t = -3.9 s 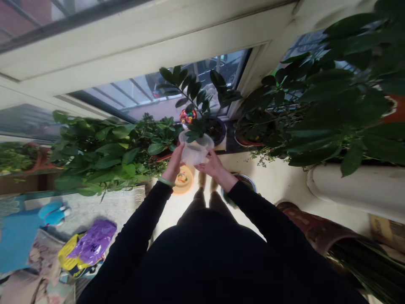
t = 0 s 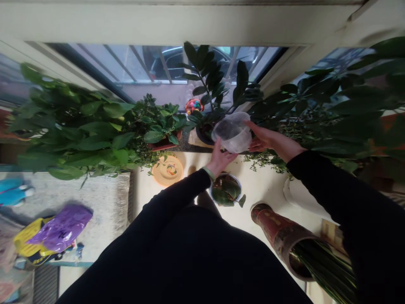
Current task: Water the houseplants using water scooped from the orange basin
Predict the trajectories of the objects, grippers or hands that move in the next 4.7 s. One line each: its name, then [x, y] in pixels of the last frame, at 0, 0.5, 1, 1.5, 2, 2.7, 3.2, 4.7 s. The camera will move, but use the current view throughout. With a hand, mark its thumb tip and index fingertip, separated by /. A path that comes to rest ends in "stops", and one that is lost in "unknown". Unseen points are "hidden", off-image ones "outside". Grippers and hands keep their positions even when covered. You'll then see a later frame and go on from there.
clear plastic bowl: [233, 133] [236, 139] [226, 153] [206, 150] [202, 145] [203, 144] [204, 147] [161, 163]
left hand: [219, 137]/[222, 142] [222, 144]/[223, 145] [215, 155]/[214, 155] [193, 150]/[194, 150] [185, 143]/[186, 142] [184, 140]/[188, 139] [186, 147]/[189, 148] [142, 161]/[147, 163]
right hand: [243, 122]/[241, 135] [247, 136]/[243, 144] [236, 156]/[235, 157] [218, 153]/[215, 154] [214, 142]/[206, 150] [217, 140]/[205, 149] [217, 147]/[211, 151] [169, 151]/[172, 163]

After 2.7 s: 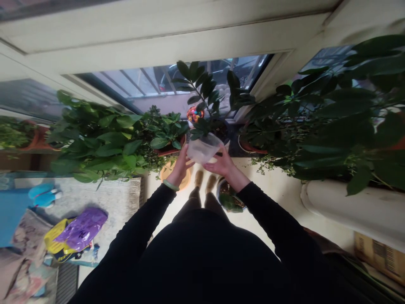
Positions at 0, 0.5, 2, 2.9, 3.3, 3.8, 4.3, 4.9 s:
clear plastic bowl: [204, 148] [206, 150] [165, 167] [166, 166] [165, 166] [164, 166] [159, 170] [158, 166]
left hand: [186, 145]/[190, 144] [188, 151]/[191, 152] [148, 166]/[153, 168] [146, 160]/[153, 165] [145, 160]/[152, 164] [144, 166]/[150, 168] [137, 169]/[145, 170] [139, 162]/[143, 162]
right hand: [218, 143]/[207, 153] [218, 150]/[213, 154] [173, 156]/[177, 167] [175, 152]/[176, 167] [175, 151]/[175, 167] [173, 155]/[176, 165] [169, 155]/[169, 169] [173, 154]/[166, 167]

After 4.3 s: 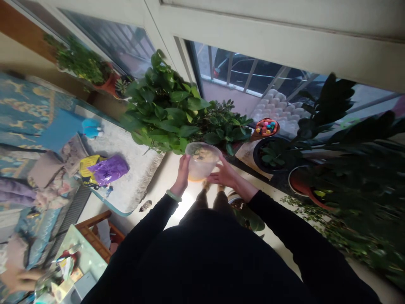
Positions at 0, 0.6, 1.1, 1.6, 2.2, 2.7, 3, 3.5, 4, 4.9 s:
clear plastic bowl: [202, 161] [202, 157] [204, 156] [207, 157] [208, 157] [209, 155] [209, 154] [211, 153] [210, 155] [204, 158]
left hand: [188, 153]/[190, 155] [191, 147]/[191, 147] [194, 149]/[191, 145] [199, 151]/[195, 146] [201, 151]/[195, 145] [202, 150]/[197, 144] [203, 150]/[197, 144] [206, 150]/[197, 142] [203, 153]/[197, 145] [193, 149]/[191, 152]
right hand: [218, 152]/[208, 164] [220, 152]/[207, 161] [222, 152]/[207, 161] [227, 152]/[210, 162] [227, 151]/[211, 162] [227, 150]/[211, 161] [227, 150]/[211, 161] [228, 150]/[211, 161] [227, 150]/[212, 161] [225, 154]/[210, 162]

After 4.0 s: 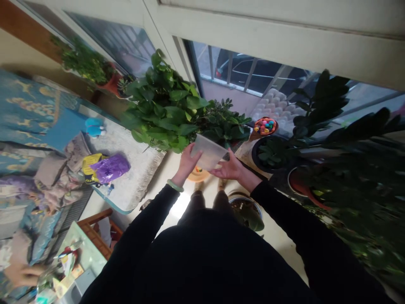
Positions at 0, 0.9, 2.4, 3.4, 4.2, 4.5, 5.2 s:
clear plastic bowl: [208, 154] [203, 156] [205, 168] [207, 169] [214, 176] [201, 167] [194, 154]
left hand: [201, 151]/[196, 143] [192, 147]/[189, 151] [204, 141]/[205, 140] unknown
right hand: [226, 149]/[210, 159] [224, 153]/[209, 160] [209, 179]/[210, 174] [210, 181]/[212, 176] [218, 189]/[217, 180] [210, 177]/[212, 168] [207, 159]/[210, 151]

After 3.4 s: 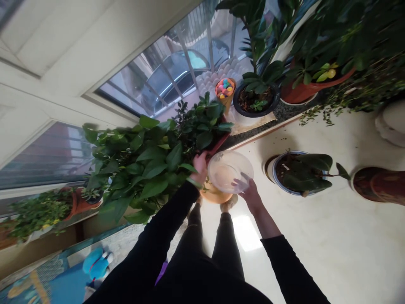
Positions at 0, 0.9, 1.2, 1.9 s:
clear plastic bowl: [230, 172] [243, 170] [224, 176] [207, 172]
right hand: [247, 178]/[241, 173] [264, 174]/[250, 170] [244, 171]/[233, 166] [221, 159]/[214, 154]

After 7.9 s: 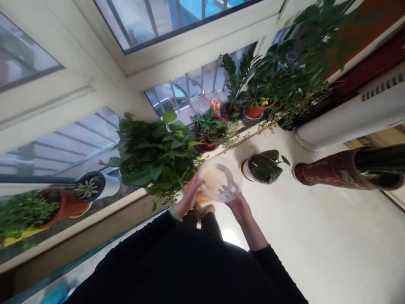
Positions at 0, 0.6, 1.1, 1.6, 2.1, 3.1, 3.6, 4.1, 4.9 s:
clear plastic bowl: [219, 180] [210, 163] [213, 153] [211, 151] [211, 149] [212, 147] [211, 148] [214, 157] [214, 168]
left hand: [204, 178]/[204, 172] [198, 161]/[197, 159] [203, 155]/[200, 156] [201, 153]/[199, 157] [201, 149]/[198, 154] [203, 145]/[199, 151] unknown
right hand: [232, 190]/[230, 181] [223, 168]/[219, 165] [225, 155]/[221, 154] [222, 151]/[221, 154] [221, 148]/[219, 153] [221, 145]/[217, 151] [221, 145]/[218, 151] [226, 156]/[221, 155] [227, 170]/[223, 169]

